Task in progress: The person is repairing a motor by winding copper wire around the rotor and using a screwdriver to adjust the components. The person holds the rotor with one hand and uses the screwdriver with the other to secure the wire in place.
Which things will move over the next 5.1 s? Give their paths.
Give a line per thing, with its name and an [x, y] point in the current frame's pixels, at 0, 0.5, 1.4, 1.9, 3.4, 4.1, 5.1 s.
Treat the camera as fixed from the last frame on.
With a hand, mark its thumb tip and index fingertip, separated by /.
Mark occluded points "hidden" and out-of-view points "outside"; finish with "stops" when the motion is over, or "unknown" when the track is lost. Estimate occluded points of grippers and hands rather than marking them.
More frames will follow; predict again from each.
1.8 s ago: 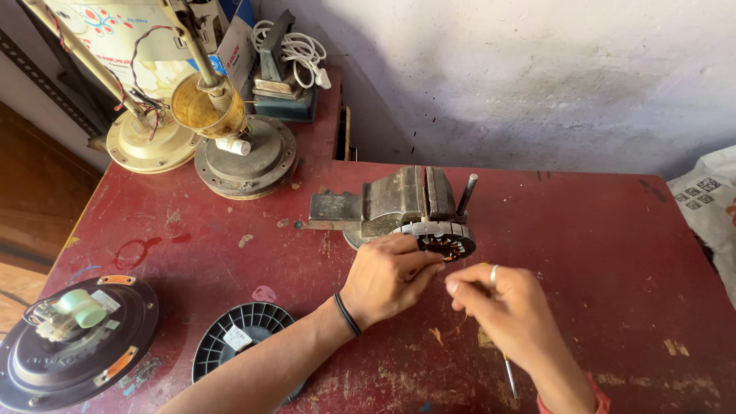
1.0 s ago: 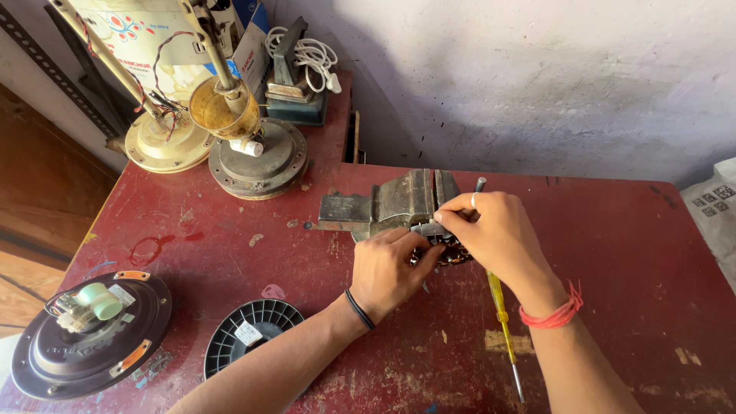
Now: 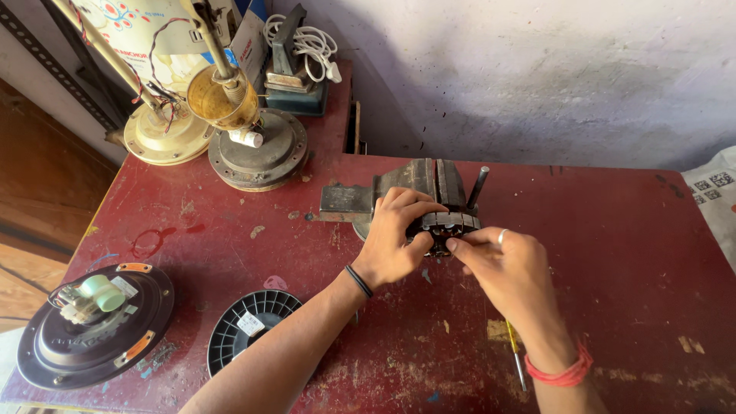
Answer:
thin copper wire strand: [447, 240] [468, 234] [459, 268] [463, 281] [429, 315] [429, 327] [463, 225]
left hand: [426, 239]/[438, 211] [434, 236]/[447, 208] [434, 237]/[444, 214] [435, 243]/[443, 215] [436, 234]/[450, 198] [436, 260]/[453, 247] [445, 260]/[437, 227]
right hand: [453, 246]/[459, 245] [474, 237]/[465, 247] [466, 264]/[460, 283] [472, 301]/[470, 320] [499, 303]/[495, 294] [447, 283]/[443, 274] [472, 235]/[468, 227]

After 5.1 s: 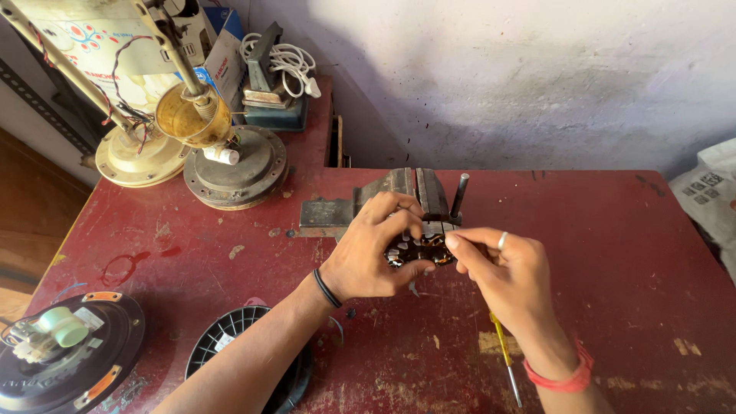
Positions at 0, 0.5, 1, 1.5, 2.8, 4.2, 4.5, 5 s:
thin copper wire strand: [444, 231] [435, 219] [447, 239] [437, 242] [413, 333] [450, 245] [440, 225] [444, 241]
left hand: [427, 269]/[416, 235] [422, 262]/[427, 222] [415, 252]/[418, 215] [418, 250]/[420, 225] [411, 251]/[430, 203] [425, 265]/[414, 249] [424, 259]/[435, 225] [415, 243]/[431, 213]
right hand: [454, 242]/[449, 233] [443, 222]/[442, 218] [452, 244]/[454, 232] [443, 248]/[444, 240] [453, 311]/[452, 291] [460, 250]/[455, 248] [445, 230]/[444, 225] [453, 244]/[456, 236]

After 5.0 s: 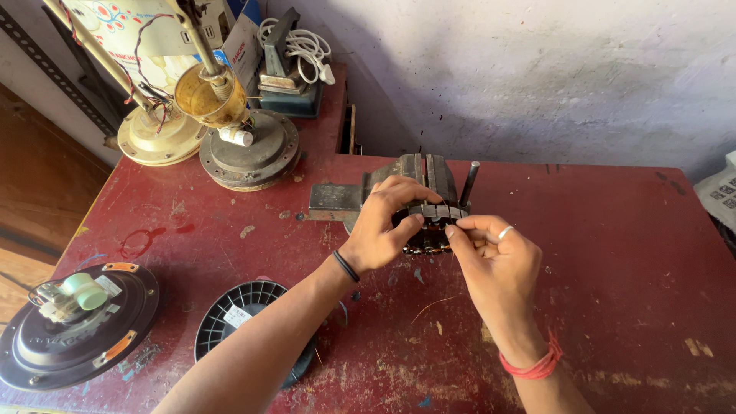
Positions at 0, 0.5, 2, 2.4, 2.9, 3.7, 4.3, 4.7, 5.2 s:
thin copper wire strand: [445, 227] [446, 233] hidden [401, 320] [426, 314] [450, 291] [449, 209] [452, 222] [453, 239]
left hand: [416, 227]/[433, 199] [421, 231]/[435, 199] [423, 240]/[433, 195] [395, 236]/[429, 199] [408, 259]/[428, 253] [419, 257]/[426, 250] [421, 240]/[437, 208] [414, 229]/[427, 200] [414, 233]/[434, 203]
right hand: [453, 230]/[456, 223] [449, 235]/[452, 226] outside [424, 251]/[425, 248] [422, 341]/[417, 333] [453, 319]/[448, 309] [450, 231]/[458, 226] [455, 231]/[460, 229] [450, 247]/[453, 243]

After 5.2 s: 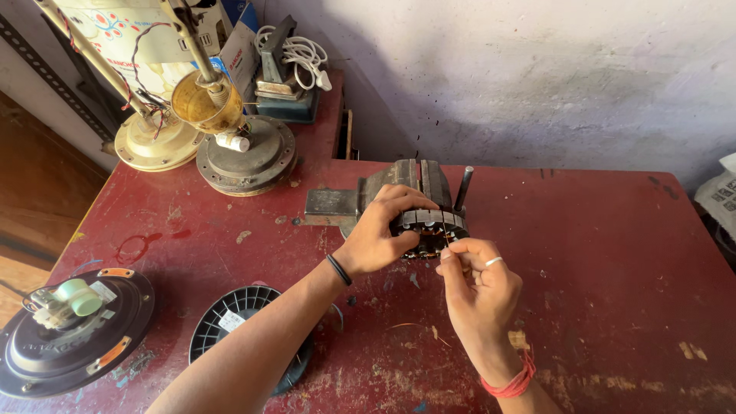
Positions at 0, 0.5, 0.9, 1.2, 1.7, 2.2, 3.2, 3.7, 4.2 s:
yellow-handled screwdriver: [497, 323] [497, 323] [497, 323] [497, 323] [501, 322] [532, 259] [470, 189] [452, 182] [461, 198]
thin copper wire strand: [445, 245] [441, 258] [428, 282] [418, 328] [383, 343] stops
left hand: [409, 239]/[430, 209] [418, 240]/[433, 210] [417, 244]/[424, 216] [428, 243]/[431, 204] [428, 242]/[432, 193] stops
right hand: [446, 252]/[448, 248] [447, 262]/[448, 258] [428, 308]/[426, 297] [410, 407]/[410, 408] [485, 337]/[502, 331] [509, 285]/[507, 273] [441, 210]/[459, 195] [434, 203]/[444, 201] [441, 215]/[444, 212]

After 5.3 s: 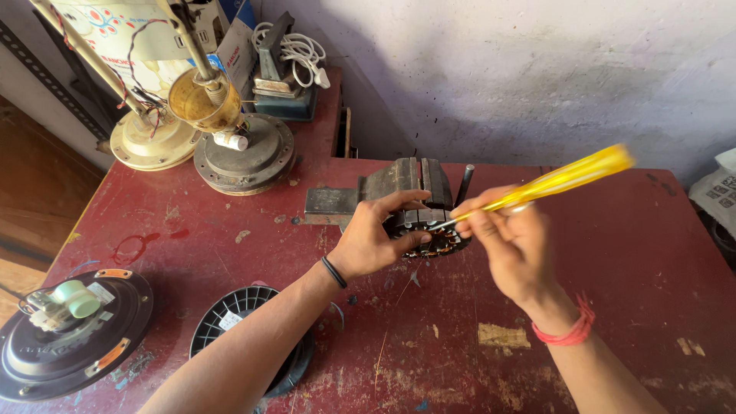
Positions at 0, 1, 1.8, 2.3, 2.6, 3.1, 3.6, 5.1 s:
yellow-handled screwdriver: [514, 199] [472, 149] [470, 143] [470, 141] [476, 141] [464, 144] [454, 146] [515, 307]
black spool of copper wire: [247, 338] [247, 338] [247, 338] [247, 338] [247, 338] [247, 338] [247, 338] [275, 336]
left hand: [428, 240]/[427, 190] [428, 237]/[423, 198] [427, 243]/[430, 232] [428, 245]/[431, 233] [428, 242]/[432, 232] [427, 243]/[432, 235] [425, 242]/[430, 234] [288, 399]/[264, 274]
right hand: [482, 211]/[480, 202] [444, 188]/[446, 177] [443, 185]/[445, 181] [443, 184]/[447, 181] [446, 183]/[450, 181] [440, 186]/[445, 182] [434, 188]/[439, 183] [532, 318]/[535, 320]

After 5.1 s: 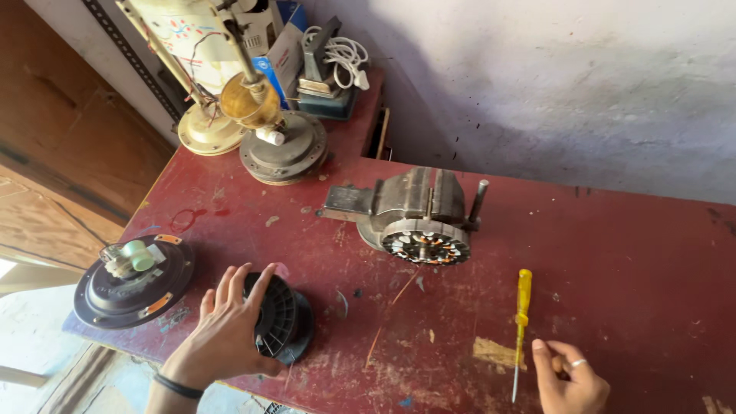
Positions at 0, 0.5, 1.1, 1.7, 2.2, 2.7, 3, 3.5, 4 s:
black spool of copper wire: [276, 317] [295, 255] [303, 234] [200, 283] [224, 299] [223, 322] stops
thin copper wire strand: [385, 316] hidden hidden hidden hidden [466, 336] [442, 282] [450, 369] [461, 331]
left hand: [276, 374]/[272, 261] [283, 315]/[239, 198] [297, 299]/[235, 193] [198, 290]/[176, 199] [232, 338]/[229, 247] [299, 316]/[294, 230] [404, 261]/[427, 237] [419, 282]/[429, 268] [420, 261]/[423, 230]
right hand: [538, 348]/[543, 350] [350, 303]/[410, 256] [378, 286]/[362, 291] [630, 305]/[615, 297] [587, 373]/[592, 366] [450, 279]/[468, 268] [436, 283]/[437, 276] [452, 290]/[450, 282] [436, 229]/[437, 220]

